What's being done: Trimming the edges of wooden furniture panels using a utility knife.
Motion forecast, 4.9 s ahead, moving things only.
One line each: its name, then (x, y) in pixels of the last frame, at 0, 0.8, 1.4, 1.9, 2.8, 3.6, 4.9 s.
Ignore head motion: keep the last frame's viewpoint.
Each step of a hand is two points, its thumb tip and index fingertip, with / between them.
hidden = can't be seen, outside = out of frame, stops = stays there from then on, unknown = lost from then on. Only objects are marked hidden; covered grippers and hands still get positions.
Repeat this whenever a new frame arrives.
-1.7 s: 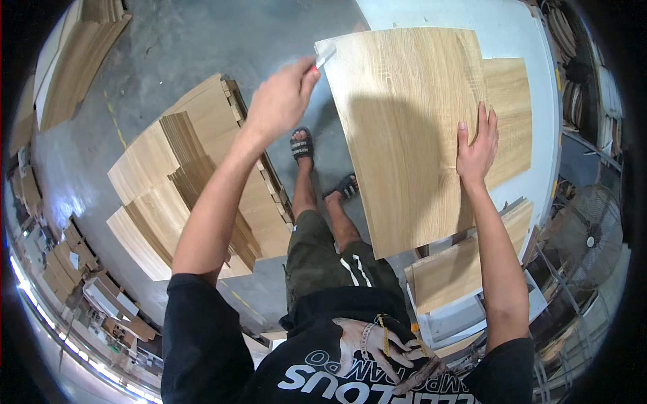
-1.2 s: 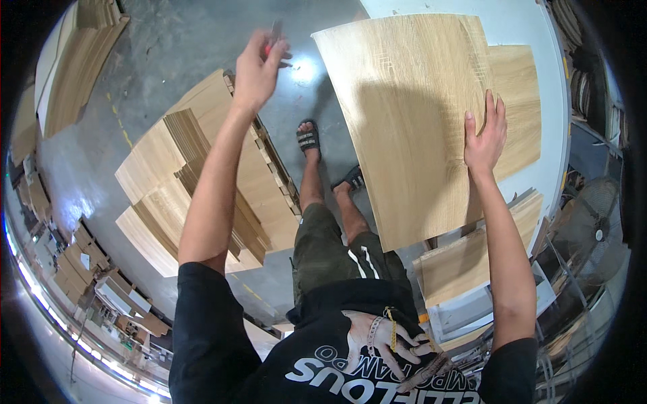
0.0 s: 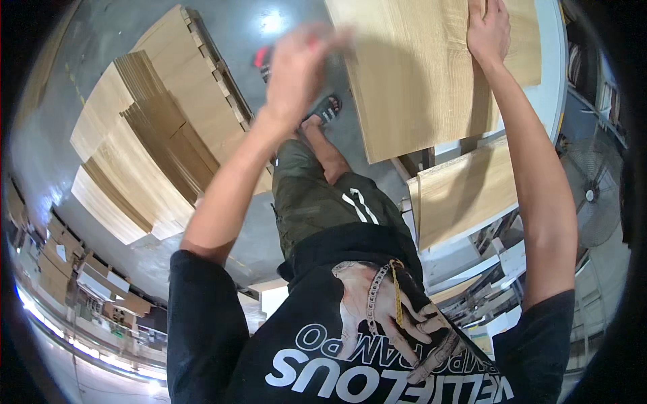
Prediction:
red and black utility knife: (269, 56) (301, 148) hidden hidden hidden hidden hidden
light oak furniture panel: (414, 66) (411, 23) (391, 3) outside outside (402, 18) hidden
left hand: (317, 64)/(342, 40) (360, 131)/(359, 128) outside outside outside outside unknown
right hand: (472, 1)/outside outside (466, 6)/outside (455, 9)/outside (448, 4)/outside (418, 156)/(405, 157) (573, 60)/(586, 88)

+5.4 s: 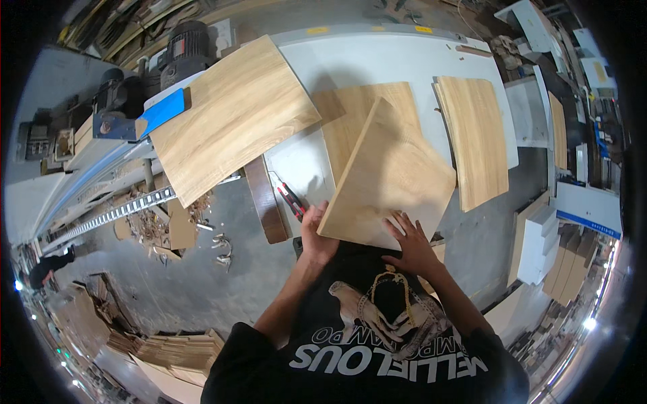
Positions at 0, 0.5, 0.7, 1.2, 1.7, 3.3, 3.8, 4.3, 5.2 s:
red and black utility knife: (291, 199) (291, 199) (291, 199) (291, 199) (291, 199) (291, 199) (291, 199) (272, 192) (449, 224)
light oak furniture panel: (386, 180) (390, 183) (392, 187) (400, 220) (415, 219) (548, 138) (548, 138) hidden hidden
light oak furniture panel: (233, 116) (233, 116) (233, 116) (233, 116) (230, 111) (413, 124) (467, 139) (474, 138) (477, 170)
left hand: (310, 206)/(331, 200) (318, 210)/(325, 198) (329, 222)/(333, 205) (249, 94)/(248, 92) (220, 56)/(208, 66) (397, 37)/(382, 59) (432, 108)/(423, 121) (278, 181)/(263, 192) (450, 231)/(447, 218)
right hand: (382, 258)/(385, 220) (380, 254)/(382, 220) (403, 249)/(402, 227) (459, 248)/(442, 230) (448, 246)/(443, 230) (491, 144)/(490, 137) (485, 131)/(493, 119) (479, 135)/(486, 121) (481, 134)/(488, 119)

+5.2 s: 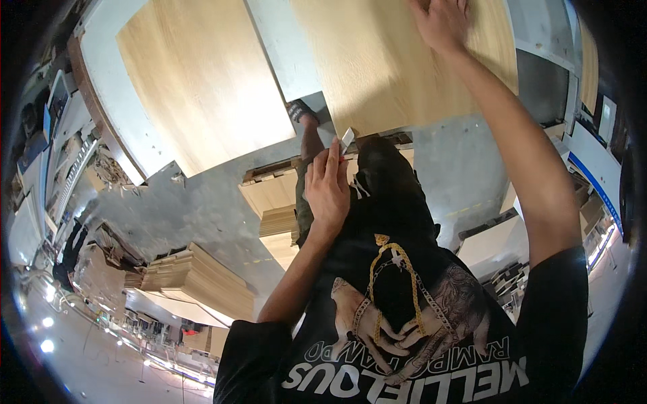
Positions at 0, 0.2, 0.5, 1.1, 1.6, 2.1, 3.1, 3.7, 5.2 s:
red and black utility knife: (342, 147) (342, 146) (343, 147) (340, 144) (341, 139) (325, 96) outside outside outside
light oak furniture panel: (404, 56) (405, 56) (406, 55) (409, 67) (407, 67) (409, 64) (397, 34) (385, 13) (386, 10)
left hand: (343, 161)/(334, 139) (342, 160)/(336, 141) (339, 160)/(335, 140) (337, 154)/(334, 135) (334, 154)/(332, 133) (322, 110)/(317, 91) outside outside outside

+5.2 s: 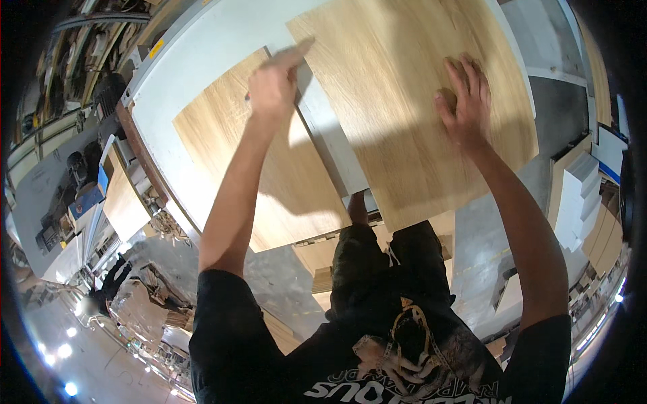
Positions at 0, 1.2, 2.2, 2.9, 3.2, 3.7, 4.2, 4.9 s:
red and black utility knife: (293, 57) (264, 28) (361, 253) (362, 204) (356, 186) (354, 170) (345, 105) (323, 70)
light oak furniture panel: (414, 106) (417, 99) (432, 133) (433, 133) (432, 131) (433, 123) (435, 111) (428, 118)
left hand: (288, 66)/(308, 42) (294, 22)/(271, 30) (375, 254)/(368, 252) (360, 217)/(359, 196) (356, 191)/(357, 171) (355, 176)/(353, 156) (340, 114)/(337, 97) (324, 78)/(320, 63)
right hand: (440, 93)/(447, 60) (424, 96)/(440, 60) (419, 43)/(425, 12) (424, 37)/(426, 9) (428, 40)/(430, 12) (425, 43)/(428, 12) (424, 54)/(425, 22) (414, 64)/(418, 30)

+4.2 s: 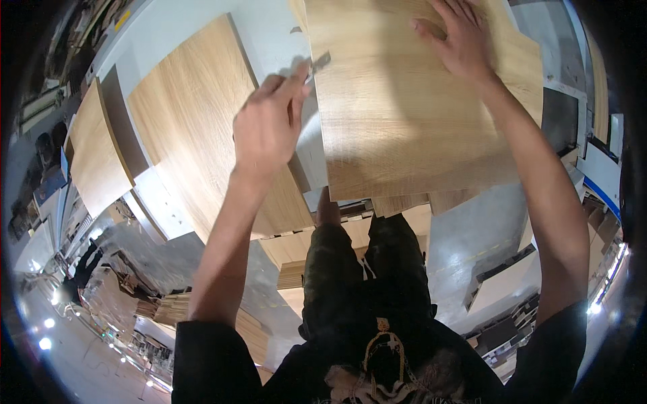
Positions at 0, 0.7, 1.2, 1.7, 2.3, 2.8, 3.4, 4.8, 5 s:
red and black utility knife: (308, 73) (288, 30) (292, 30) (281, 16) (176, 107) (163, 122) stops
light oak furniture panel: (425, 202) (425, 202) (425, 202) (425, 202) (425, 202) (425, 202) (425, 202) (489, 113) (500, 165)
light oak furniture panel: (425, 96) (416, 103) (419, 106) (419, 105) (417, 105) (431, 104) (448, 84) (492, 93) (506, 150)
left hand: (305, 88)/(304, 69) (289, 43)/(287, 27) (287, 37)/(290, 22) (276, 16)/(273, 10) (167, 79)/(167, 79) (333, 181)/(323, 186) outside (208, 258)/(186, 197) (222, 316)/(188, 223)
right hand: (418, 28)/outside (404, 38)/(414, 1) (407, 40)/(420, 3) (409, 39)/(418, 2) (411, 37)/(418, 3) (403, 32)/(417, 4) (497, 118)/(529, 98) (576, 120)/(580, 83) (573, 138)/(577, 91)

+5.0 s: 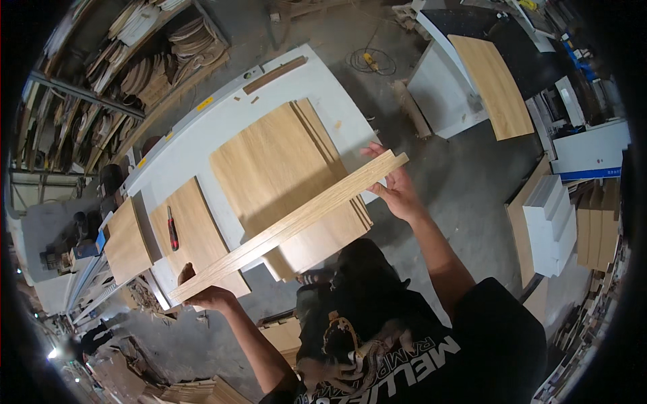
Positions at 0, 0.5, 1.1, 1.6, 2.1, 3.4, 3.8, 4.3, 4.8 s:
light oak furniture panel: (293, 232) (294, 224) (281, 243) (262, 313) (316, 346) (340, 363) (336, 372) (335, 382) (317, 390)
light oak furniture panel: (285, 224) (288, 226) (259, 301) (265, 356) (312, 378) (335, 380) (331, 383) (332, 386) (315, 391)
left hand: (184, 305)/(179, 269) (190, 297)/(191, 268) (215, 324)/(229, 321) (274, 388)/(282, 378) (360, 370)/(358, 360) (363, 354)/(358, 340) (373, 353)/(376, 341) (381, 355)/(385, 348) (316, 359)/(317, 355)
right hand: (365, 186)/(371, 146) (360, 180)/(359, 156) (260, 206)/(270, 207) (203, 317)/(211, 305) (272, 380)/(265, 373) (296, 371)/(298, 360) (298, 372)/(291, 369) (309, 377)/(297, 375) (227, 308)/(225, 302)

